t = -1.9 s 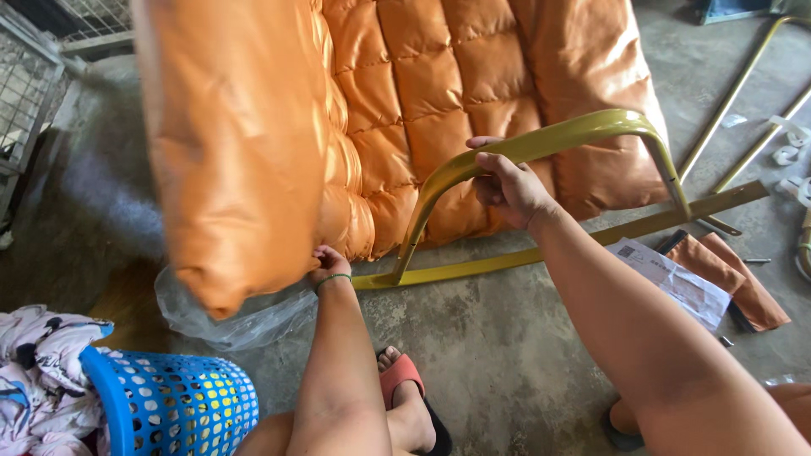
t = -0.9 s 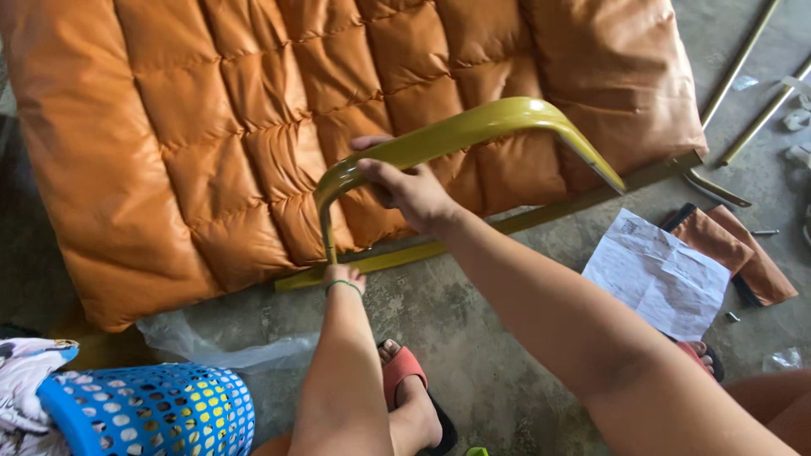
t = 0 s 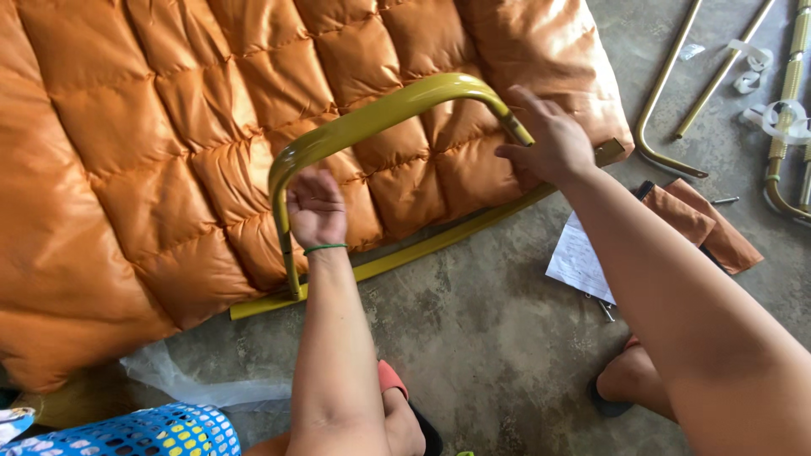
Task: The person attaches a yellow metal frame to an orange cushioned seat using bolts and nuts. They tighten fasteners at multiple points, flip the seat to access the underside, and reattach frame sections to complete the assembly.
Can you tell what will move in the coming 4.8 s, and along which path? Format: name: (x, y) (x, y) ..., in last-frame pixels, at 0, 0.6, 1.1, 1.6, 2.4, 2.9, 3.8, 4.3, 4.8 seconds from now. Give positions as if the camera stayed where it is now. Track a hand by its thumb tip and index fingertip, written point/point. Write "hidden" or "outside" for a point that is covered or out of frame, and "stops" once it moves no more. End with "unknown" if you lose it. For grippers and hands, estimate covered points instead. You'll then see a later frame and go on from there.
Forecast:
orange cushioned seat: (272, 120) (272, 120) (272, 120) (272, 120) (272, 120) (272, 120) (275, 127) (272, 111) (238, 32)
yellow metal armrest frame with rocker rail: (378, 117) (430, 177) (419, 178) (424, 150) (479, 152) (500, 172) (458, 206) (460, 205) (460, 238)
small silver Allen key: hidden hidden hidden hidden (610, 322) (465, 239) (410, 191) (409, 191) (390, 219)
left hand: (287, 183)/(289, 175) (384, 249)/(388, 246) (325, 286)/(332, 281) (258, 239)/(298, 230) (355, 223)/(376, 229) (357, 230)/(369, 236) (311, 244)/(327, 249) (307, 240)/(318, 243) (268, 178)/(285, 174)
right hand: (504, 150)/(521, 95) (522, 151)/(537, 143) (519, 149)/(529, 131) (572, 186)/(591, 134) (601, 325)/(619, 322) (470, 257)/(464, 243) (441, 220)/(420, 215) (437, 222)/(420, 214) (403, 253)/(392, 234)

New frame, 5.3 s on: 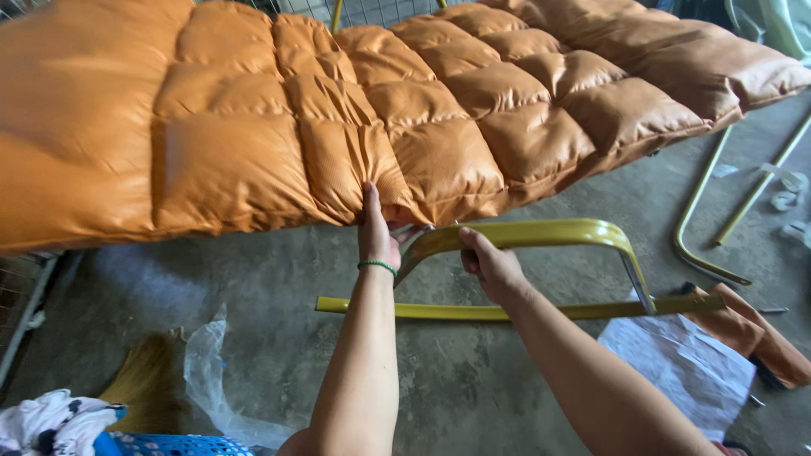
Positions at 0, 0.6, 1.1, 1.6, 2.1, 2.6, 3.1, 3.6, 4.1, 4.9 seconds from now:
orange cushioned seat: (361, 101) (363, 110) (370, 126) (371, 132) (366, 138) (369, 146) (369, 145) (378, 149) stops
yellow metal armrest frame with rocker rail: (520, 234) (516, 188) (524, 183) (528, 188) (531, 189) (531, 191) (530, 195) (537, 195) (542, 193) (543, 198)
small silver Allen key: hidden hidden (483, 175) (487, 179) (505, 173) hidden hidden hidden hidden hidden
left hand: (367, 189)/(374, 193) (400, 221)/(401, 207) (417, 236)/(415, 237) (422, 246)/(419, 246) (424, 246)/(425, 257) (425, 247)/(425, 249) (430, 244)/(430, 252) (437, 245)/(438, 255) stops
right hand: (465, 233)/(468, 246) (497, 182)/(481, 187) (513, 176)/(494, 183) (517, 180)/(497, 189) (540, 172)/(518, 183) (538, 194)/(510, 204) (439, 296)/(436, 296) (441, 286)/(436, 291) (443, 290)/(447, 287) (445, 290)/(447, 290)

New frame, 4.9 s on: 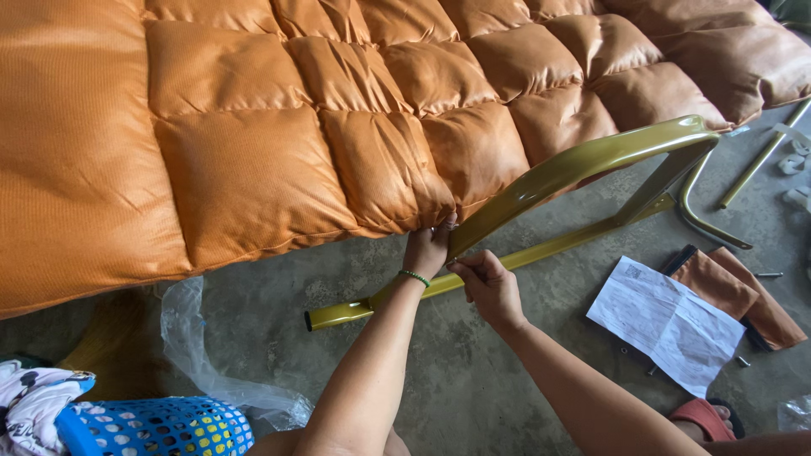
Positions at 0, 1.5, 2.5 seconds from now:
yellow metal armrest frame with rocker rail: (577, 165) (583, 196) (584, 264)
right hand: (457, 269)/(459, 268) (450, 279)/(453, 271) (449, 276)/(459, 243)

